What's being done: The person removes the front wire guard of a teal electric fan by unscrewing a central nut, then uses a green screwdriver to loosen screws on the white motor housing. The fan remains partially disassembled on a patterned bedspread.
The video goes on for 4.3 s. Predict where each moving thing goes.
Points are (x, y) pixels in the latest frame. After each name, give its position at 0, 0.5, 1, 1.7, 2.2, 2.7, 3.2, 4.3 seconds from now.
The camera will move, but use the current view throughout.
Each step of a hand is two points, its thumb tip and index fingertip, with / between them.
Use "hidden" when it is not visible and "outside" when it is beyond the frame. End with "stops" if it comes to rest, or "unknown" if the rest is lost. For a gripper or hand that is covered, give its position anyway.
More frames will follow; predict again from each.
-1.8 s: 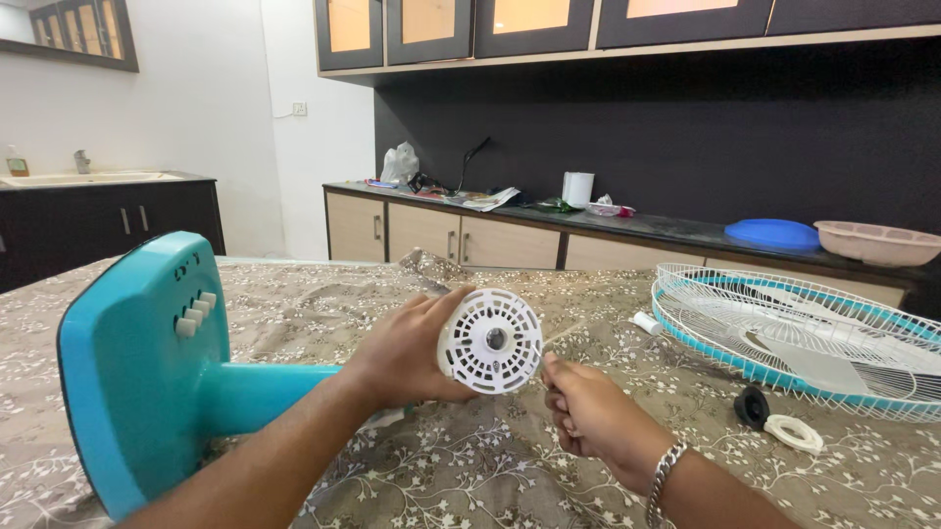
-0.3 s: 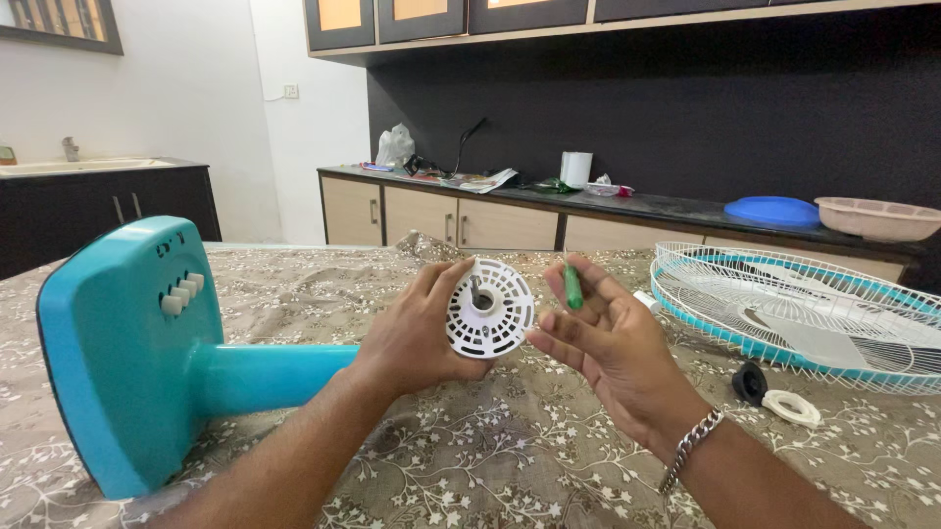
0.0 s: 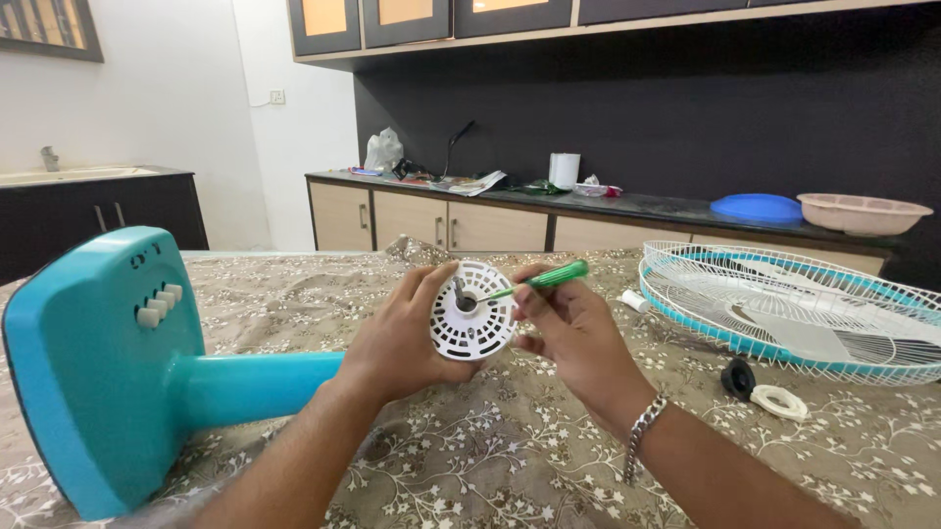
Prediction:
green screwdriver: (538, 282) (533, 304) (535, 325) (516, 321) (486, 318) (498, 321) (490, 319) (503, 311)
left hand: (478, 373)/(449, 263) (492, 372)/(414, 270) (485, 385)/(419, 280) stops
right hand: (526, 294)/(512, 290) (513, 310)/(524, 300) (512, 333)/(525, 315) (493, 336)/(523, 294) (473, 334)/(474, 300) (485, 330)/(486, 309) (483, 325)/(472, 295) (493, 325)/(488, 292)

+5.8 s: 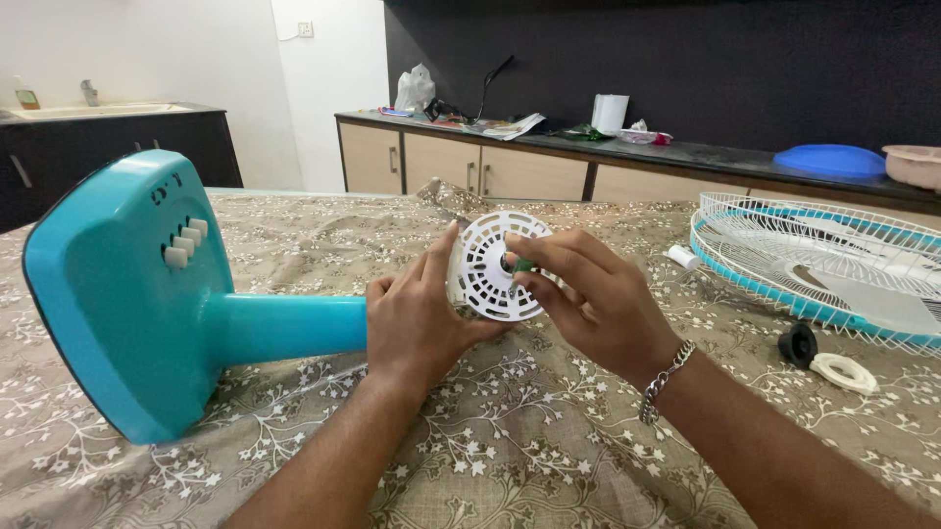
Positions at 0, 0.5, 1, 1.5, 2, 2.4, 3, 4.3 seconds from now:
green screwdriver: (522, 267) (530, 265) (532, 265) (536, 259) (532, 259) (536, 255) (540, 254) (529, 266)
right hand: (520, 289)/(512, 247) (532, 269)/(527, 238) (520, 286)/(516, 252) (523, 274)/(520, 232) (519, 276)/(515, 232) (531, 267)/(521, 231) (527, 268)/(520, 226) (521, 285)/(509, 238)

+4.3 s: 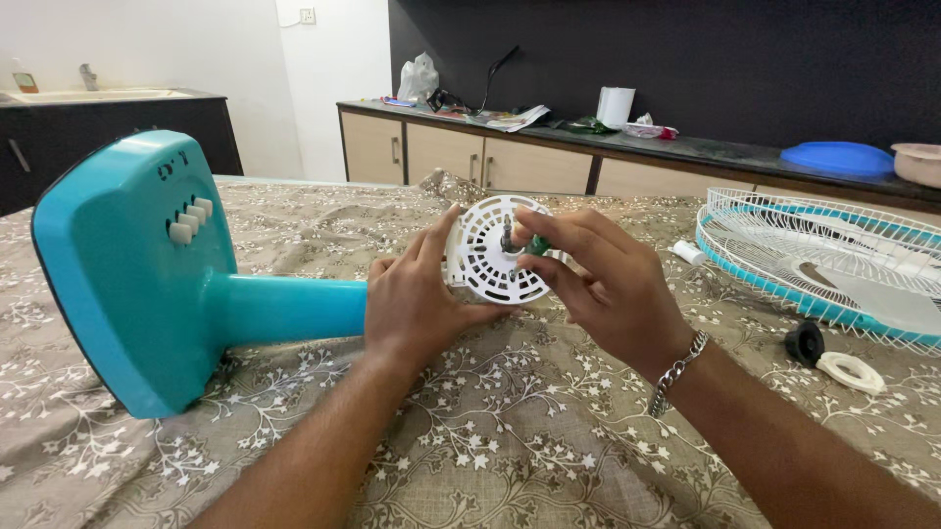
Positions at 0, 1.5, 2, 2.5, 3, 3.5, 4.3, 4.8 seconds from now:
teal table fan body: (276, 309) (278, 304) (282, 298) (285, 286) (287, 293) (281, 301) (282, 311) (276, 311)
green screwdriver: (535, 247) (521, 271) (534, 263) (608, 206) (581, 238) (581, 228) (580, 205) (616, 255)
round white slotted motor cover: (509, 250) (507, 257) (509, 268) (523, 303) (534, 323) (528, 312) (536, 330) (535, 325)
left hand: (512, 317)/(450, 205) (511, 325)/(452, 210) (510, 336)/(460, 220) (494, 361)/(497, 244) (509, 328)/(527, 265) (533, 300)/(534, 261) (540, 328)/(543, 269) (537, 293)/(523, 295)
right hand: (526, 267)/(516, 218) (516, 294)/(505, 254) (531, 281)/(519, 229) (621, 165)/(614, 165) (569, 201)/(566, 213) (534, 207)/(526, 213) (569, 208)/(559, 182) (629, 219)/(616, 233)

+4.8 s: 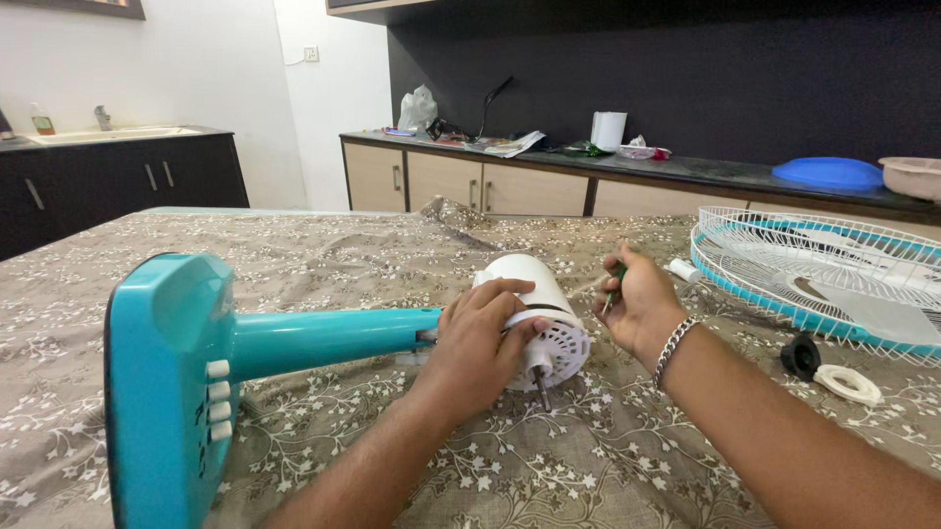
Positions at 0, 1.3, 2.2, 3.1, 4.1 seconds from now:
teal table fan body: (298, 342) (308, 314) stops
green screwdriver: (615, 279) (600, 248) (609, 310) (583, 373) (583, 373)
round white slotted motor cover: (540, 350) (526, 318) (530, 345) (523, 331) (502, 280)
left hand: (540, 319)/(527, 320) (523, 272)/(519, 275) (523, 360)/(518, 335) (548, 393)/(496, 305) (498, 354)/(445, 257)
right hand: (626, 245)/(614, 258) (589, 227)/(581, 237) (596, 320)/(589, 313) (554, 327)/(572, 328) (530, 235)/(536, 265)

